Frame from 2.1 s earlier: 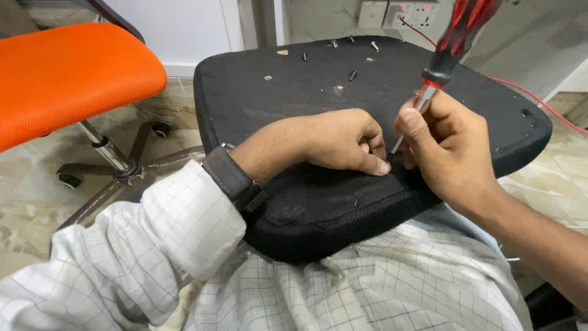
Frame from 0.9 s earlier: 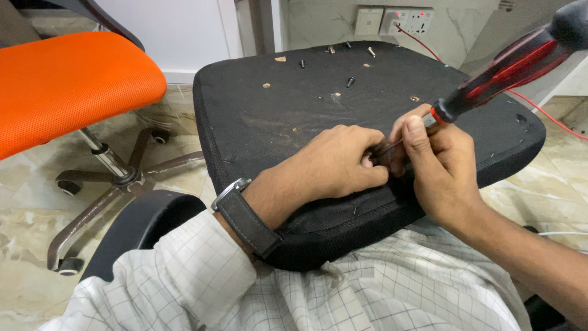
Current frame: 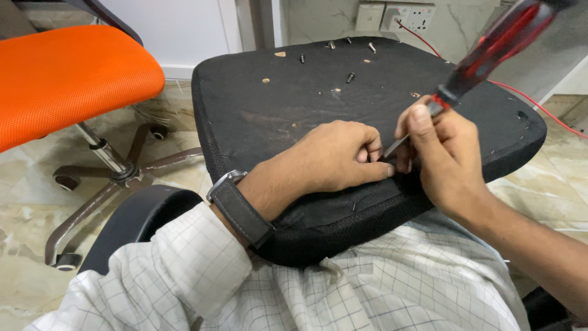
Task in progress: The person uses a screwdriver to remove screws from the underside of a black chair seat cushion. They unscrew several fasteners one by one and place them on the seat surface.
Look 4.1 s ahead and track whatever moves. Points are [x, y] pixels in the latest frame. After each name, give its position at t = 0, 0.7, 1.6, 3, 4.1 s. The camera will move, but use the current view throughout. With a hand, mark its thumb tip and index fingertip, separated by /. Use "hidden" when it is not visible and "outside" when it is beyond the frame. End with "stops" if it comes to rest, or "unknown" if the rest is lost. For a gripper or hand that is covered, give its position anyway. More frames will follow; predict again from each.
red and black screwdriver: [467, 74] [461, 79] [433, 80] [458, 65] [474, 63]
left hand: [384, 174]/[364, 165] [369, 170]/[376, 165] [373, 174]/[377, 162] [386, 169]/[369, 159] [386, 178]/[367, 171]
right hand: [419, 109]/[403, 137] [417, 117]/[404, 141] [394, 129]/[389, 145] [406, 120]/[399, 122] [424, 107]/[416, 112]

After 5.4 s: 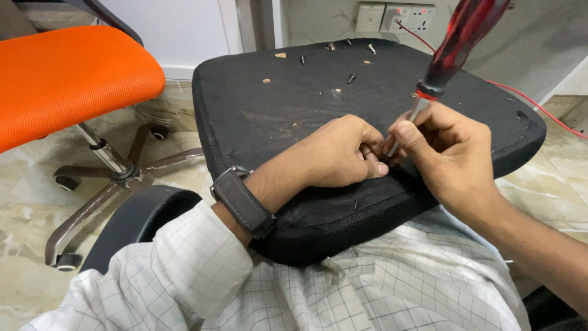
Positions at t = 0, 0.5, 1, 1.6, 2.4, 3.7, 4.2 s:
red and black screwdriver: [442, 66] [429, 68] [422, 79] [435, 76] [420, 83] [428, 69] [453, 79]
left hand: [382, 172]/[377, 167] [388, 181]/[374, 170] [385, 177]/[374, 169] [384, 178]/[373, 171] [386, 176]/[374, 169] [381, 174]/[360, 172] [385, 176]/[377, 174]
right hand: [399, 126]/[395, 133] [401, 137]/[390, 143] [390, 144]/[397, 144] [395, 138]/[392, 133] [389, 148]/[393, 149] [397, 137]/[385, 146] [394, 138]/[399, 145]

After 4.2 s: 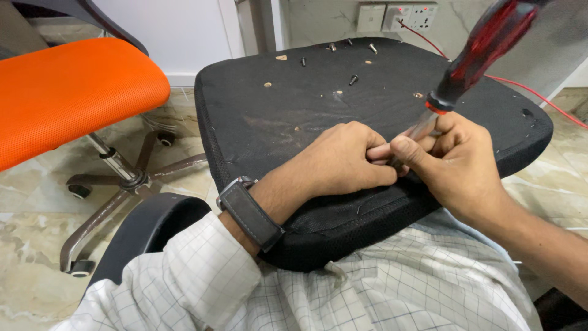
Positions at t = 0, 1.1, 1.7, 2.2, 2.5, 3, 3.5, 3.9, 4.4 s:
red and black screwdriver: [458, 79] [437, 80] [429, 74] [428, 76] [426, 72] [441, 79] [422, 71] [442, 73] [424, 71]
left hand: [390, 177]/[382, 176] [384, 175]/[368, 169] [385, 175]/[367, 172] [384, 176]/[375, 167] [384, 175]/[364, 171] [385, 178]/[368, 171] stops
right hand: [399, 139]/[403, 147] [399, 144]/[385, 150] [396, 138]/[397, 140] [391, 142]/[396, 130] [393, 140]/[395, 141] [395, 141]/[398, 138] [395, 136]/[382, 140] [397, 135]/[401, 141] [395, 137]/[392, 140]

